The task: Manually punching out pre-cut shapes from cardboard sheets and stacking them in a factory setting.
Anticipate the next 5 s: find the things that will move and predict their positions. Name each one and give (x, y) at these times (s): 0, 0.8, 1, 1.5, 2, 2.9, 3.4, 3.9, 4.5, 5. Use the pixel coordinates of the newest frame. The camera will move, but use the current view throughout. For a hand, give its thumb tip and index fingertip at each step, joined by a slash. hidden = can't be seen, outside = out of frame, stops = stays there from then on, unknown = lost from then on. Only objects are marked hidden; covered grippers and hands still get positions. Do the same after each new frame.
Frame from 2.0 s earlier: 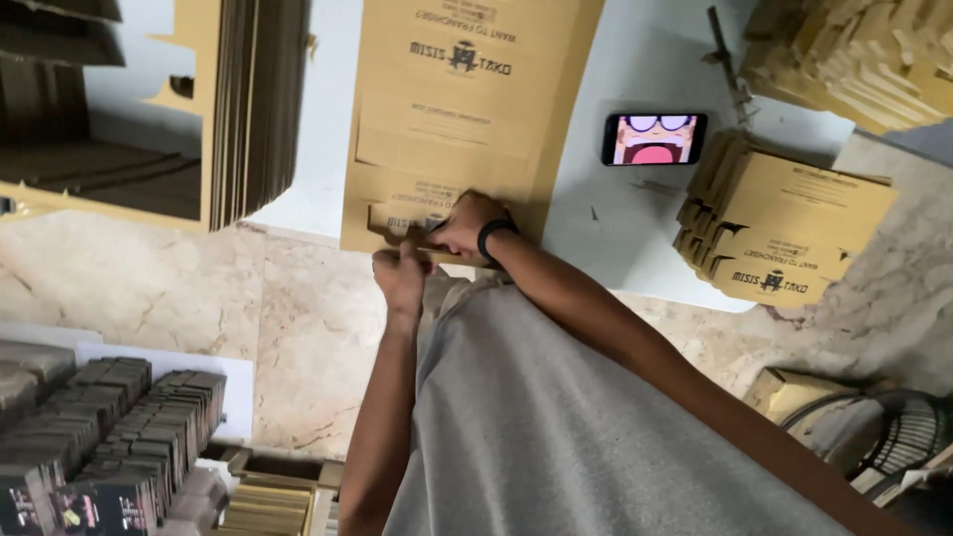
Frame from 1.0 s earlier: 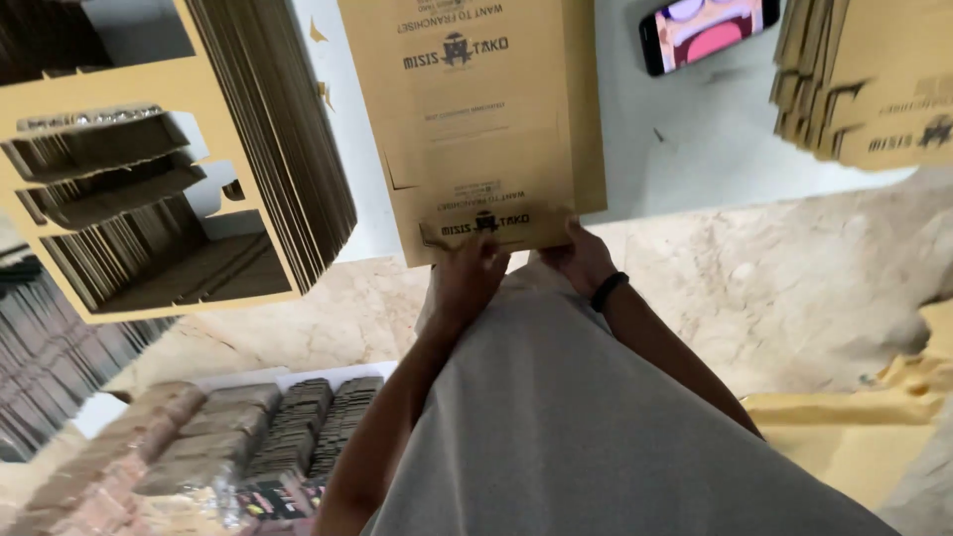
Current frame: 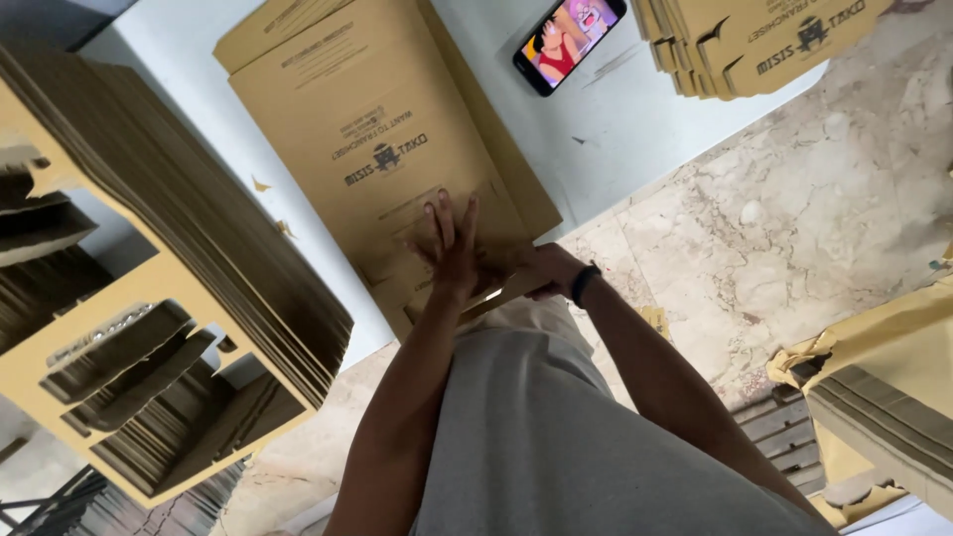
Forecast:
left hand: (476, 260)/(470, 199) (503, 272)/(474, 201) (505, 273)/(478, 199) (487, 206)/(398, 160) (483, 216)/(412, 160) (501, 229)/(434, 176) (498, 233)/(440, 178) (487, 233)/(438, 177) (486, 214)/(427, 177) (484, 214)/(426, 179)
right hand: (519, 251)/(518, 262) (497, 267)/(511, 274) (497, 250)/(524, 234) (486, 223)/(511, 243) (496, 228)/(521, 240) (508, 232)/(522, 231) (491, 230)/(519, 238) (483, 228)/(508, 246) (504, 208)/(502, 239) (505, 202)/(500, 227)

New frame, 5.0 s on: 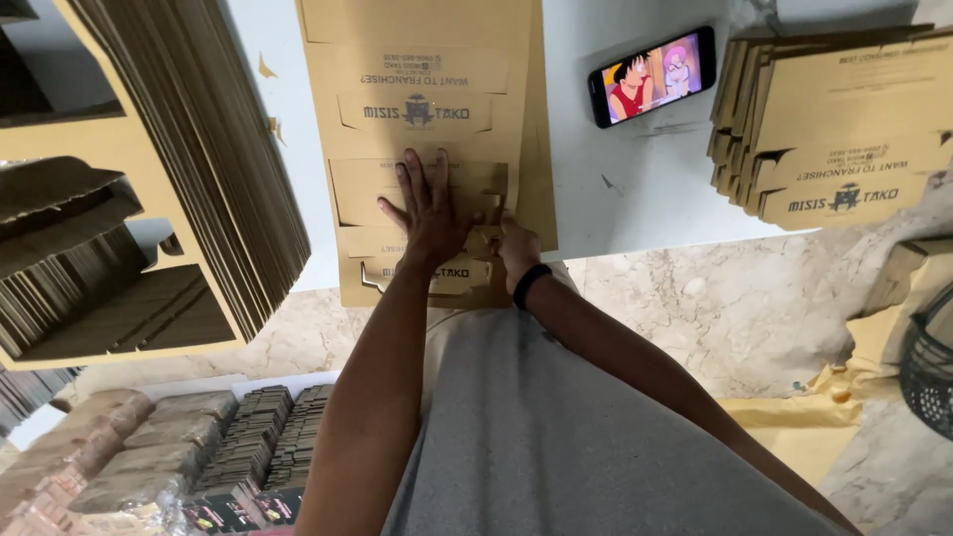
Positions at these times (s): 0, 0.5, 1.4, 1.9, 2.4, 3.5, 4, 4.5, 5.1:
bundle of printed die-cut cardboard sheets: (420, 137) (423, 134) (426, 130) (420, 136) (395, 130) (431, 146) (441, 142) (445, 145) (445, 149)
left hand: (482, 212)/(442, 151) (480, 214)/(442, 153) (478, 209)/(443, 151) (474, 185)/(361, 149) (452, 180)/(350, 156) (357, 182)/(352, 196) (372, 244)/(372, 243) (391, 254)/(387, 252) (388, 250)/(378, 255)
right hand: (506, 207)/(489, 226) (503, 208)/(493, 226) (509, 186)/(531, 178) (486, 144)/(507, 156) (477, 142)/(487, 155) (386, 208)/(405, 234) (388, 195)/(400, 217) (368, 243)/(398, 253) (371, 269)/(405, 281)

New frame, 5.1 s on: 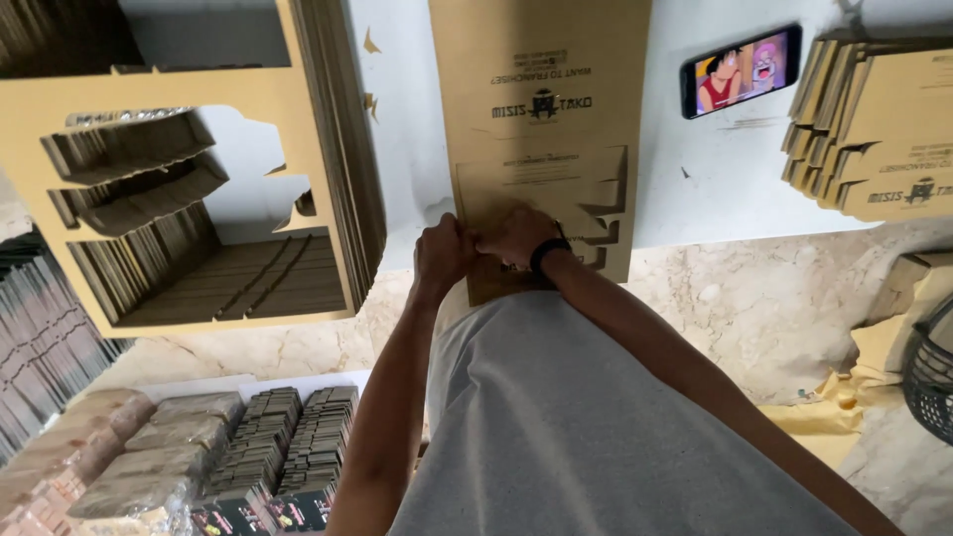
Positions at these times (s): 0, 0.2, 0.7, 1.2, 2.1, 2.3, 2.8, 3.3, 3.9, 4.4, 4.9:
left hand: (469, 233)/(457, 239) (472, 235)/(461, 242) (477, 256)/(464, 269) (488, 256)/(474, 263) (495, 257)/(485, 262) (487, 253)/(481, 267) (486, 241)/(467, 250) (484, 244)/(472, 258) (487, 239)/(472, 261) (479, 231)/(461, 258) (480, 231)/(466, 252)
right hand: (466, 247)/(501, 260) (470, 243)/(502, 258) (500, 262)/(522, 265) (500, 253)/(514, 251) (510, 257)/(512, 249) (506, 248)/(509, 249) (493, 241)/(513, 267) (500, 238)/(513, 247) (477, 231)/(501, 246) (489, 245)/(508, 259) (493, 235)/(508, 255)

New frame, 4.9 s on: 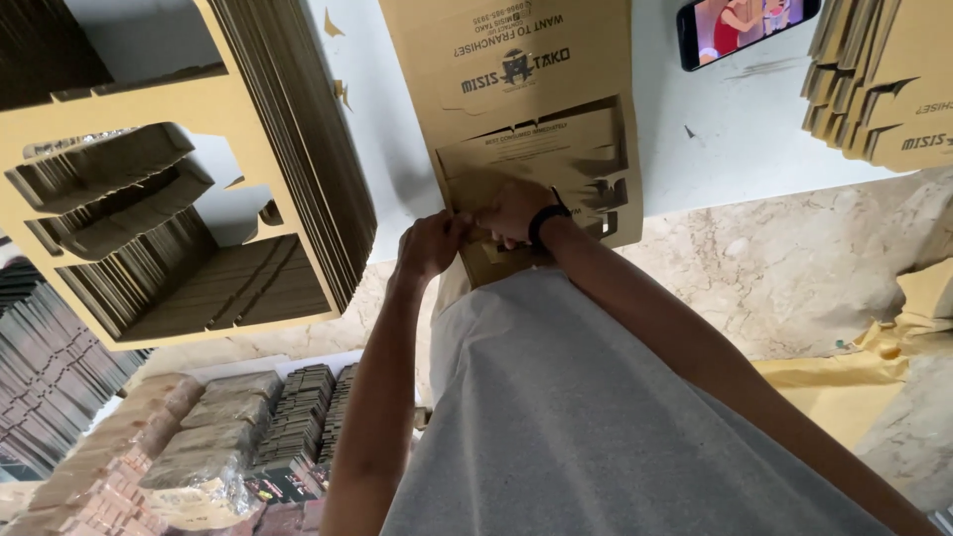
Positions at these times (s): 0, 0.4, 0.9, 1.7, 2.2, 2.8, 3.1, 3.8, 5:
bundle of printed die-cut cardboard sheets: (521, 95) (522, 95) (525, 97) (513, 100) (509, 98) (506, 94) stops
left hand: (467, 215)/(455, 236) (471, 216)/(455, 240) (476, 221)/(470, 248) (471, 232)/(468, 253) (471, 222)/(454, 243) (467, 222)/(459, 245) (467, 224)/(461, 250) (465, 216)/(450, 223) (463, 216)/(461, 236)
right hand: (478, 219)/(495, 238) (476, 232)/(496, 240) (492, 220)/(502, 233) (487, 228)/(492, 234) (478, 240)/(491, 233) (487, 221)/(495, 223) (485, 219)/(495, 227) (480, 227)/(489, 229) (480, 226)/(490, 228)

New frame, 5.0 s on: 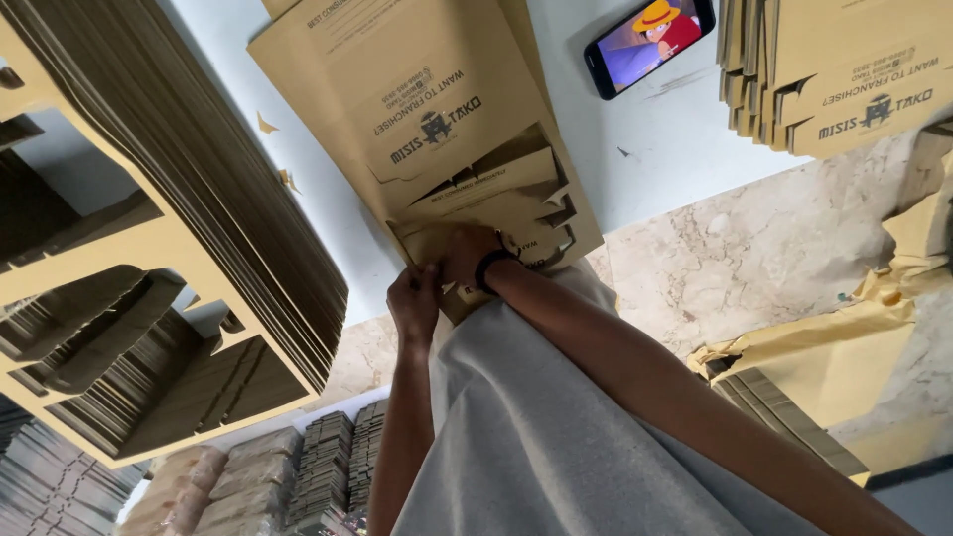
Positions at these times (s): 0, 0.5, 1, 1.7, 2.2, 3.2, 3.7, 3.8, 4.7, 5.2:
bundle of printed die-cut cardboard sheets: (442, 146) (443, 141) (446, 137) (440, 158) (441, 176) (459, 262) (464, 187) (466, 182) (512, 189) (450, 158)
bunch of printed cardboard box blanks: hidden hidden hidden hidden (488, 247) (495, 275) (464, 494) (466, 487) outside (902, 59)
left hand: (429, 267)/(430, 286) (434, 262)/(430, 276) (441, 254)/(432, 260) (442, 271)/(440, 284) (425, 263)/(433, 265) (478, 327)/(479, 311) (486, 526)/(499, 529) (486, 528)/outside (745, 298)/(702, 247) (542, 288)/(528, 254)
right hand: (446, 275)/(456, 273) (447, 271)/(456, 267) (453, 256)/(456, 263) (444, 249)/(450, 256) (479, 326)/(513, 309) (468, 252)/(504, 251) (521, 303)/(514, 289) (531, 313)/(505, 282) outside (952, 97)/(948, 75)

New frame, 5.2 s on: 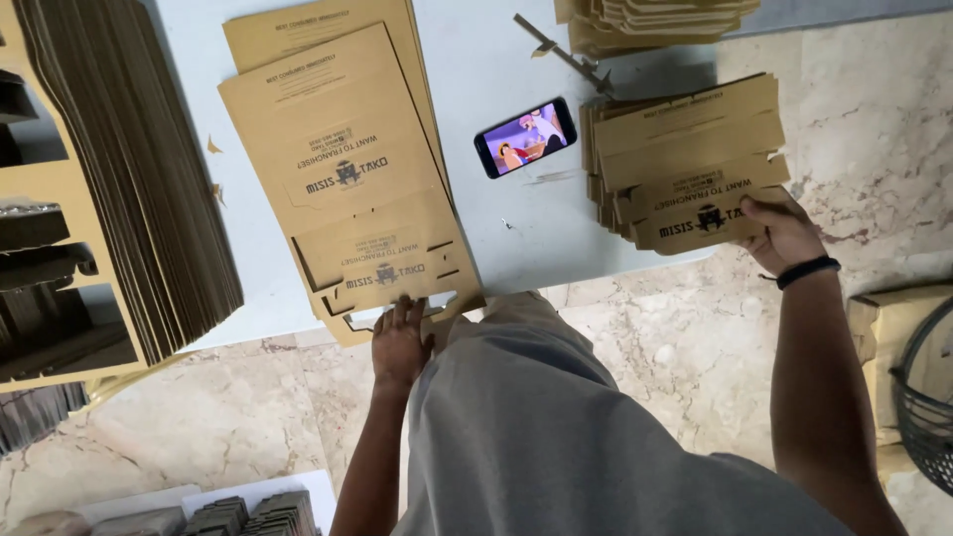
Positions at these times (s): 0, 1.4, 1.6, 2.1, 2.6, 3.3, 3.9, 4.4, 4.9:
bundle of printed die-cut cardboard sheets: (354, 191) (248, 195) (222, 250) (385, 266) (277, 170) (326, 167) (354, 172) (348, 177) (342, 173)
left hand: (432, 335)/(422, 298) (93, 184)/(127, 162) outside unknown
right hand: (743, 202)/(741, 188) (579, 303)/(574, 293) (554, 303)/(553, 288) (472, 281)/(501, 241) (451, 257)/(453, 245) (439, 245)/(444, 250) (447, 250)/(462, 235) (454, 235)/(465, 227) (304, 225)/(320, 244)

